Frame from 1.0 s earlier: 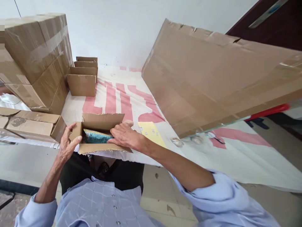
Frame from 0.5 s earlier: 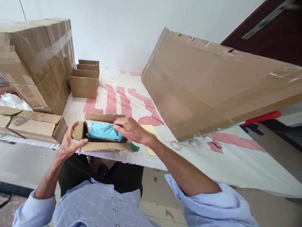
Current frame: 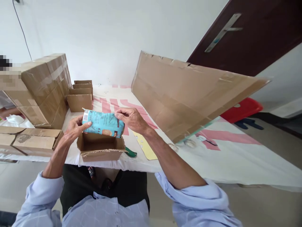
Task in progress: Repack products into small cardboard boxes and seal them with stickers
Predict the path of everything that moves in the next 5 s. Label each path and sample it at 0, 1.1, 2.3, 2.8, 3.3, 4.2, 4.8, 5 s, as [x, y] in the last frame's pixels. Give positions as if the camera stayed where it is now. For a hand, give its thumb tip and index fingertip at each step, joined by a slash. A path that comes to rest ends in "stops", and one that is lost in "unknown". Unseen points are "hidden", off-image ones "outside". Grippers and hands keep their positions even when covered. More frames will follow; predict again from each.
small cardboard box with notched flaps: [101, 146] [101, 146] [101, 146] [101, 146] [101, 146] [104, 148] [116, 140] [115, 140]
turquoise snack packet: [103, 124] [98, 114] [80, 108] [81, 112] stops
left hand: [91, 122]/[90, 118] [98, 117]/[94, 115] [78, 111]/[80, 107] [85, 108]/[83, 105] [92, 115]/[91, 113] [89, 161]/[88, 131] [101, 155]/[104, 122] [103, 158]/[103, 124]
right hand: [114, 113]/[117, 117] [106, 113]/[107, 117] [122, 145]/[121, 143] [123, 149]/[121, 146] [124, 148]/[123, 146] [123, 148]/[121, 144] [134, 148]/[130, 148] [133, 149]/[129, 148]

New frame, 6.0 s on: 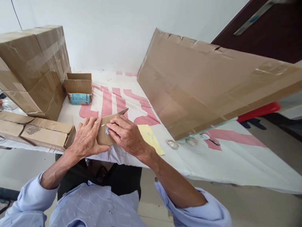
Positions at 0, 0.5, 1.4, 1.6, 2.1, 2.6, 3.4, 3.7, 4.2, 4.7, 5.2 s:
small cardboard box with notched flaps: [105, 131] [105, 131] [106, 132] [106, 132] [107, 132] [107, 132] [107, 131] [109, 129] [97, 119] [96, 121] [95, 123]
small white sticker: [107, 131] [107, 131] [109, 132] [109, 133] [109, 133] [109, 133] [109, 133] [120, 129] [173, 134] [163, 138] [146, 151]
left hand: [108, 148]/[104, 118] [108, 148]/[104, 119] [107, 148]/[103, 120] [107, 148]/[103, 120] [107, 149]/[104, 120] [107, 149]/[104, 120] [107, 147]/[104, 120] [106, 147]/[102, 118] [96, 131]/[95, 105] unknown
right hand: [110, 127]/[106, 131] [109, 128]/[106, 132] [110, 125]/[108, 132] [109, 126]/[109, 132] [109, 127]/[109, 132] [109, 128]/[108, 133] [111, 129]/[109, 134] [124, 125]/[123, 130] [172, 129]/[171, 131] [166, 134]/[160, 139] [151, 150]/[148, 152]

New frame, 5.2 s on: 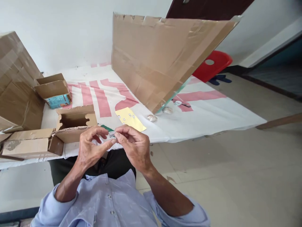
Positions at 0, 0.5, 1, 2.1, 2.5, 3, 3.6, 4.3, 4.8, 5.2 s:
small white sticker: [112, 134] [114, 138] [114, 136] [128, 140] [137, 119] [129, 113] [127, 116] stops
small white sticker: hidden hidden hidden [117, 135] hidden hidden hidden hidden [128, 122] [130, 117]
left hand: [115, 139]/[110, 138] [115, 142]/[112, 144] [111, 139]/[113, 141] [115, 136]/[117, 141] [129, 139]/[130, 142] [132, 139]/[133, 141] [133, 142]/[134, 144] [133, 142]/[134, 144] [127, 123]/[129, 127] [131, 118]/[129, 120]
right hand: [114, 132]/[115, 135] [118, 136]/[119, 136] [113, 136]/[115, 142] [130, 139]/[132, 145] [134, 117]/[138, 121] [126, 113]/[130, 112] [126, 116]/[129, 113] [122, 112]/[123, 114] [130, 111]/[131, 114] [129, 117]/[130, 120]

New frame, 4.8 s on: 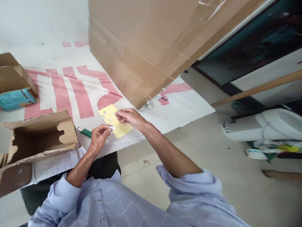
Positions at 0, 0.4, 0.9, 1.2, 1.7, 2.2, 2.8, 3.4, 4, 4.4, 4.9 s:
small cardboard box with notched flaps: [42, 138] [42, 138] [42, 138] [42, 138] [42, 138] [42, 138] [61, 137] [73, 140] [22, 117] [8, 112] [7, 108]
green utility knife: [86, 132] [86, 132] [86, 132] [86, 132] [86, 132] [86, 132] [86, 132] [89, 137] [93, 141] [89, 134] [90, 133]
small white sticker: [112, 127] [113, 123] [109, 112] [102, 114] [102, 113] [102, 111] hidden hidden hidden [106, 115] [106, 115]
left hand: [112, 129]/[113, 132] [117, 126]/[114, 126] [121, 143]/[123, 141] [120, 145]/[121, 145] [120, 146]/[121, 146] [120, 146]/[120, 146] [90, 169]/[97, 164] [52, 172]/[51, 140] outside/[1, 127] outside [3, 114]/[4, 112]
right hand: [114, 113]/[115, 117] [114, 125]/[114, 126] [110, 113]/[110, 115] [103, 112]/[102, 115] [105, 112]/[104, 114] [103, 111]/[102, 112] [78, 141]/[72, 116] [92, 122]/[94, 119] [85, 131]/[86, 125] [90, 136]/[88, 130] [91, 136]/[89, 130]

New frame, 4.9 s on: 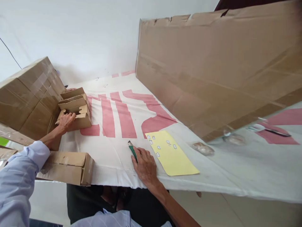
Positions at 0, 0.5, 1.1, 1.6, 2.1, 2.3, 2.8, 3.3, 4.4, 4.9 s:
small cardboard box with notched flaps: [75, 117] [75, 102] [74, 108] stops
green utility knife: [133, 151] [133, 148] [135, 155] [145, 149] [135, 160] [125, 154] [92, 182] [79, 179] [92, 185] [103, 174]
small taped cardboard box with a torn patch: [65, 168] [65, 168] [67, 172] [103, 162] [101, 165] [101, 164] [101, 164] [101, 165] [102, 162] [104, 160]
left hand: [73, 121]/[74, 119] [74, 108]/[73, 104] [53, 183]/[69, 153] [96, 167]/[88, 143] [87, 168]/[84, 158] [88, 170]/[86, 155] [89, 173]/[87, 154] [89, 174]/[88, 154] [90, 171]/[90, 154] [91, 174]/[89, 148]
right hand: [134, 155]/[132, 148] [135, 154]/[132, 147] [135, 157]/[133, 149] [147, 152]/[145, 145] [138, 157]/[134, 150] [133, 152]/[132, 145] [114, 166]/[110, 162] [104, 160]/[100, 161] [117, 163]/[111, 161] [130, 149]/[127, 148]

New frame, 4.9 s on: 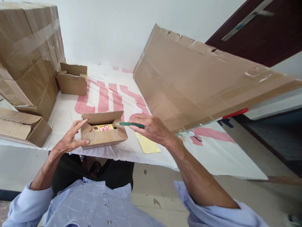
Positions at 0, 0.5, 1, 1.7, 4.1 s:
green utility knife: [131, 125] [127, 139] stops
small taped cardboard box with a torn patch: [103, 131] [104, 130] [95, 135] [96, 135] hidden
left hand: [89, 141]/[89, 120] [87, 131]/[89, 119] [78, 131]/[80, 124] [81, 131]/[81, 124] unknown
right hand: [129, 124]/[125, 124] [128, 132]/[126, 131] [116, 135]/[115, 129] [100, 118]/[103, 122] [162, 136]/[159, 138]

